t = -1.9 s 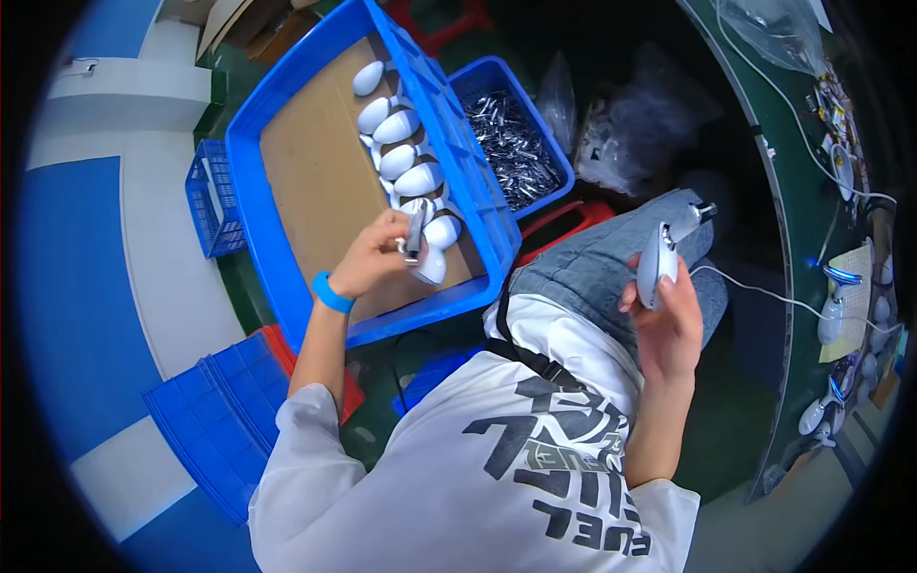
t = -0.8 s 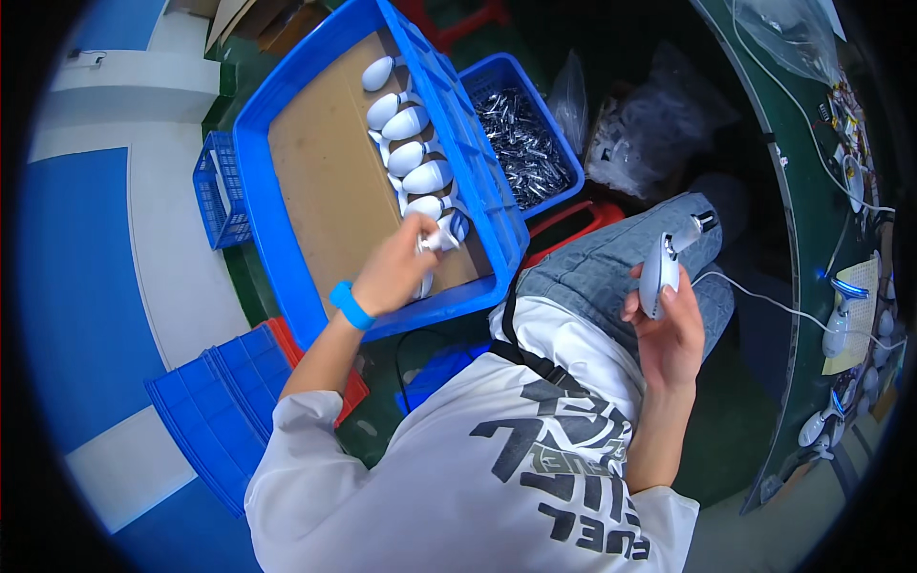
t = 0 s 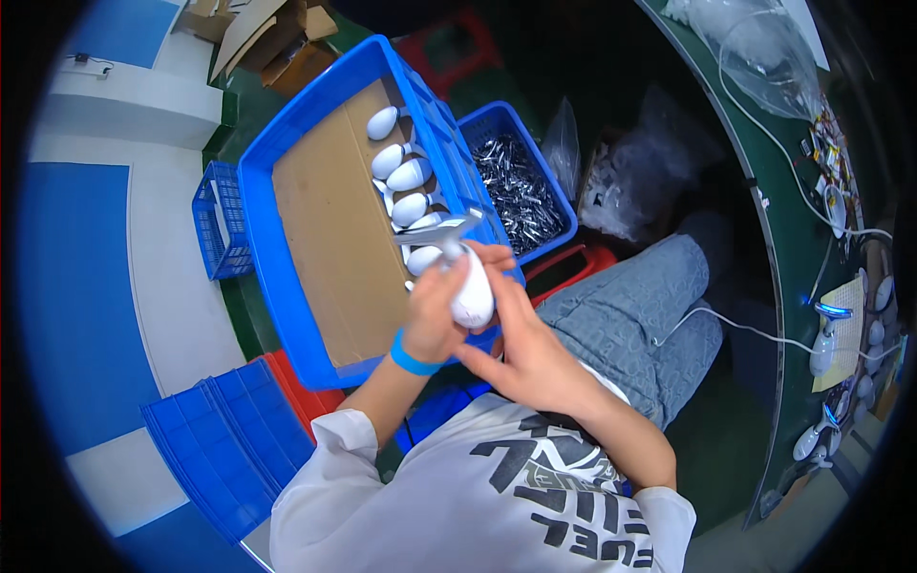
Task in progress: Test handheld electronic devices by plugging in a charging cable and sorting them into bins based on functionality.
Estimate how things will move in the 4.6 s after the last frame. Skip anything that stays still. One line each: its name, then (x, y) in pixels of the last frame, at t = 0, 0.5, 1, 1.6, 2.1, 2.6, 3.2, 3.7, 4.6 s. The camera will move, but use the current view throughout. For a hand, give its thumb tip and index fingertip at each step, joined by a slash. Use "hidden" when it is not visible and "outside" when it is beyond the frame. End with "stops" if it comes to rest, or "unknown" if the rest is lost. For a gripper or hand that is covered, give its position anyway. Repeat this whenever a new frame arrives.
white handheld massager with chrome head: (467, 282) (334, 115) (360, 108) (351, 154) (390, 143) (405, 140) hidden hidden hidden
left hand: (461, 257)/(483, 245) (341, 126)/(322, 104) (364, 120)/(362, 89) (351, 136)/(342, 132) (375, 139)/(375, 148) (393, 110)/(392, 106) (348, 97)/(355, 97) (358, 97)/(356, 91) (819, 374)/(825, 360)
right hand: (464, 353)/(485, 273) (621, 330)/(624, 303) (606, 322)/(606, 299) (595, 318)/(595, 297) (595, 319)/(593, 297) (622, 325)/(622, 304) (713, 356)/(719, 339) (801, 374)/(826, 366) (812, 412)/(834, 409)

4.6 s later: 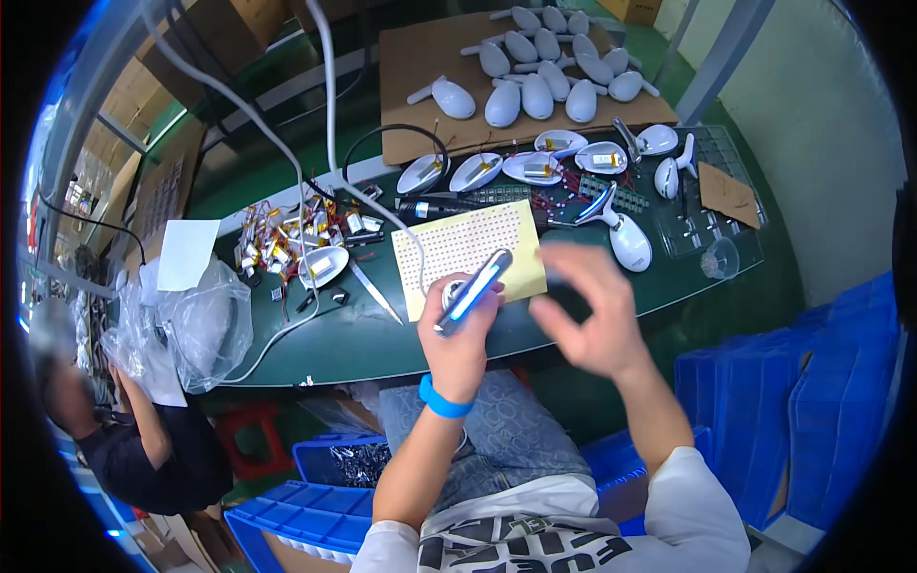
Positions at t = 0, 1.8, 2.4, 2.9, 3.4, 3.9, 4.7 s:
white handheld massager with chrome head: (467, 297) (477, 300) (478, 303) (482, 297) (520, 283) (414, 433) (440, 496)
yellow sticker sheet: (467, 256) (464, 255) (461, 262) (438, 262) (460, 295) stops
tiny sticker: hidden hidden hidden hidden hidden (475, 382) (446, 432)
left hand: (492, 296)/(480, 281) (494, 300)/(475, 282) (494, 297)/(476, 283) (494, 299)/(475, 279) (523, 293)/(505, 267) (451, 428)/(443, 401) (467, 477)/(446, 463)
right hand: (542, 308)/(547, 260) (508, 228)/(501, 208) (505, 237)/(499, 219) (499, 241)/(495, 229) (574, 194)/(573, 187) (487, 389)/(486, 378) (477, 447)/(467, 439)

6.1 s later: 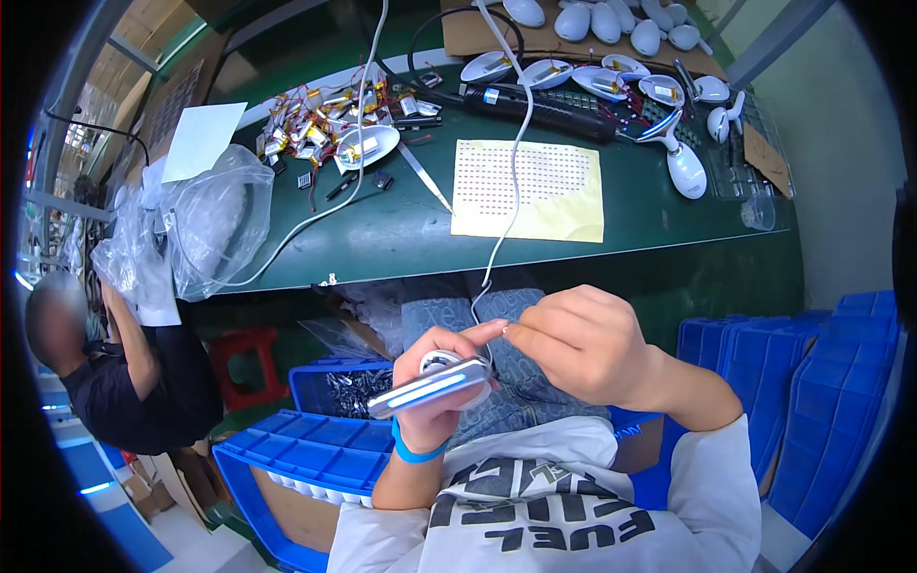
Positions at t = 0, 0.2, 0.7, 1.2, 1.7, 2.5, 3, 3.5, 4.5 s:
white handheld massager with chrome head: (441, 377) (444, 374) (432, 362) (445, 371) (452, 353) (473, 335) (475, 337) (479, 341) (362, 415)
tiny sticker: (506, 329) (505, 324) (485, 309) (503, 320) hidden hidden hidden hidden hidden
left hand: (480, 385)/(474, 361) (473, 380)/(468, 355) (426, 351)/(443, 337) (449, 368)/(463, 349) (456, 337)/(474, 325) (470, 333)/(469, 301) (472, 336)/(472, 301) (467, 334)/(475, 302) (367, 424)/(358, 376)
right hand: (533, 343)/(524, 333) (530, 343)/(520, 331) (517, 339)/(504, 319) (522, 334)/(518, 324) (530, 333)/(528, 329) (510, 371)/(505, 361) (509, 371)/(508, 359) (495, 379)/(503, 338) (446, 364)/(440, 356)

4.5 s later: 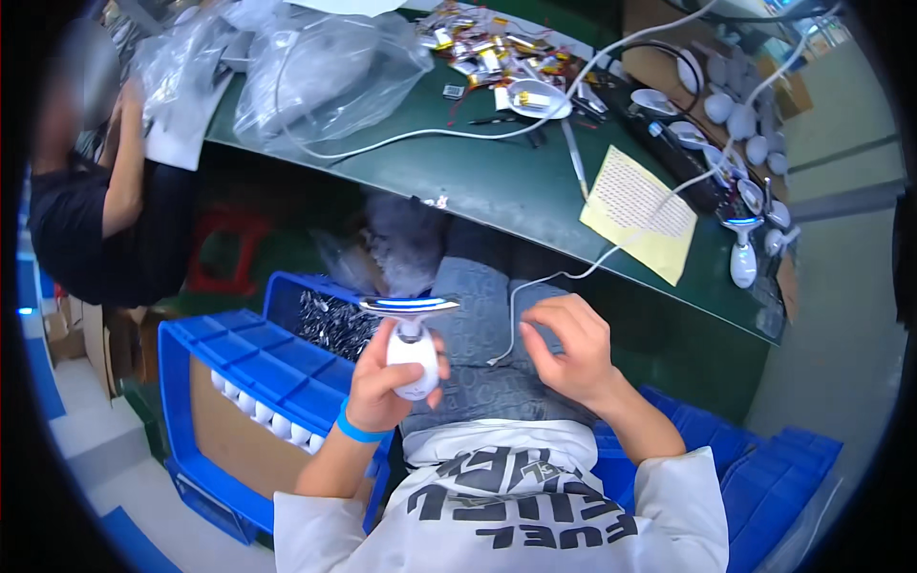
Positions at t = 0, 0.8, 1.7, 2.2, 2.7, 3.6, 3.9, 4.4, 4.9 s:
white handheld massager with chrome head: (411, 352) (484, 361) (393, 317) (454, 293) (468, 294) (295, 297) (191, 387) (214, 344) hidden
white charging cable: (602, 259) (602, 259) (572, 263) (577, 272) (580, 269) (570, 299) (561, 262) (573, 269) (571, 269)
left hand: (418, 365)/(420, 308) (497, 378)/(498, 354) (379, 300)/(390, 289) (434, 260)/(454, 262) (434, 264)/(466, 263) (277, 309)/(263, 264) (183, 383)/(164, 380) (209, 336)/(215, 349) (401, 345)/(407, 305)
right hand: (523, 334)/(525, 323) (453, 351)/(463, 330) (493, 367)/(490, 359) (491, 351)/(487, 346) (501, 357)/(496, 360) (477, 380)/(478, 393) (470, 341)/(475, 355) (469, 344)/(471, 356) (458, 384)/(456, 377)

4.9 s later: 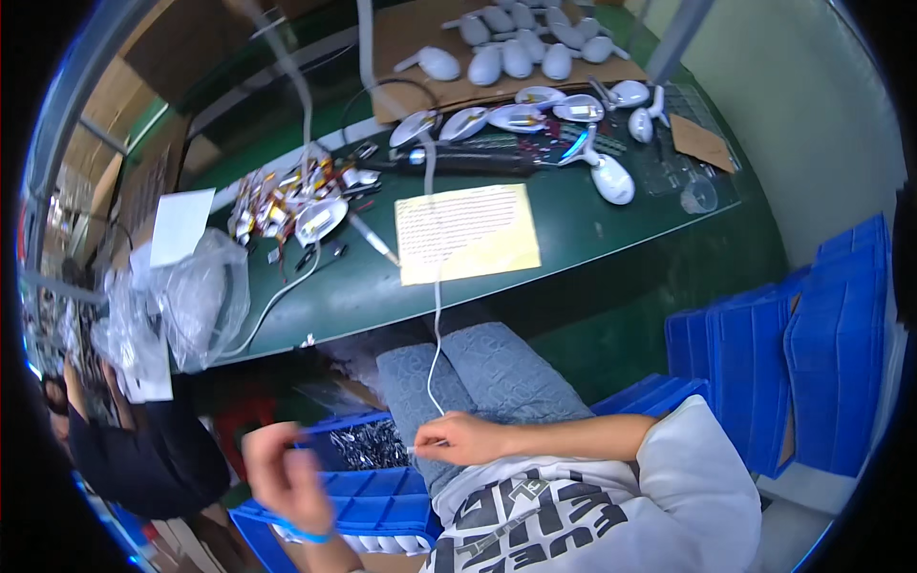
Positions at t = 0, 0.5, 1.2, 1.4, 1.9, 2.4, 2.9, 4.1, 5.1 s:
white handheld massager with chrome head: (609, 175) (596, 169) (449, 425) (446, 442) (437, 447) (432, 441) (333, 411) (343, 405) (328, 408)
white charging cable: (437, 322) (406, 312) (431, 303) (419, 312) (415, 313) (418, 311) (426, 323) stops
left hand: (304, 467)/(289, 443) (622, 184)/(583, 156) (455, 424)/(462, 398) (467, 445)/(457, 427) (459, 449)/(447, 431) (452, 443)/(441, 423) (306, 406)/(313, 380) (308, 402)/(323, 374) (290, 407)/(306, 373)
right hand: (419, 462)/(420, 456) (443, 432)/(437, 422) (472, 317)/(474, 312) (403, 373)/(404, 372) (399, 376)/(400, 379) (403, 369)/(408, 369) (401, 445)/(403, 441) (398, 436)/(405, 444) (391, 438)/(400, 447)

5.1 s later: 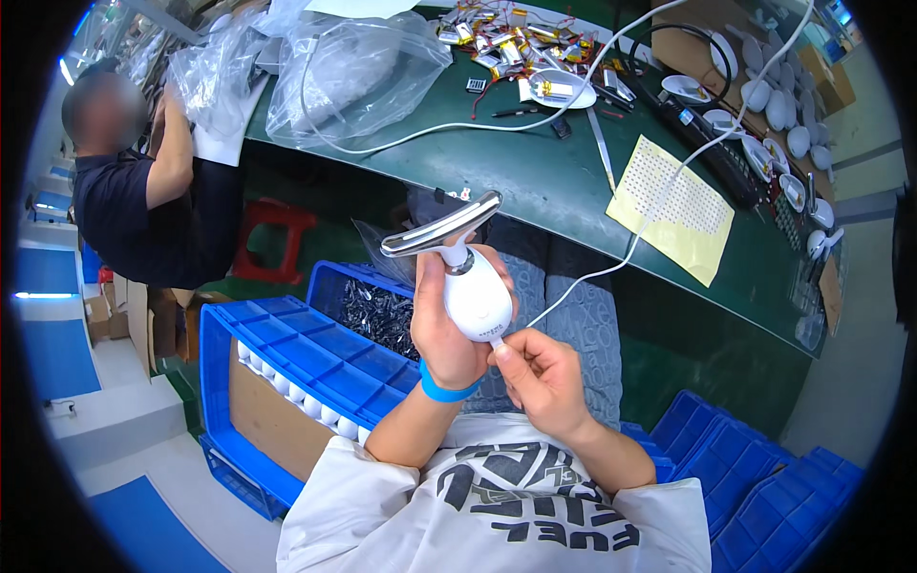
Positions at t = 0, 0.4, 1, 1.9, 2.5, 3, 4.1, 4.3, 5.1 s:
white handheld massager with chrome head: (473, 286) (273, 304) (232, 354) hidden hidden hidden hidden hidden hidden
white handheld massager with chrome head: hidden hidden hidden hidden hidden (647, 503) (622, 491) (649, 497) (659, 370)
white charging cable: (616, 266) (560, 303) (563, 296) (577, 268) (649, 297) hidden hidden hidden (654, 281)
left hand: (422, 256)/(469, 232) (238, 311)/(248, 276) (241, 363)/(224, 346) (234, 335)/(226, 319) (530, 362)/(556, 329) (826, 201)/(796, 196) (842, 329)/(821, 326) (832, 280)/(804, 286) (586, 365)/(593, 362)
right hand: (498, 354)/(495, 366) (459, 395)/(464, 402) (456, 359)/(463, 370) (419, 357)/(423, 348) (563, 384)/(552, 370) (651, 419)/(654, 415) (620, 495)/(614, 493) (642, 510)/(636, 505) (689, 329)/(693, 321)

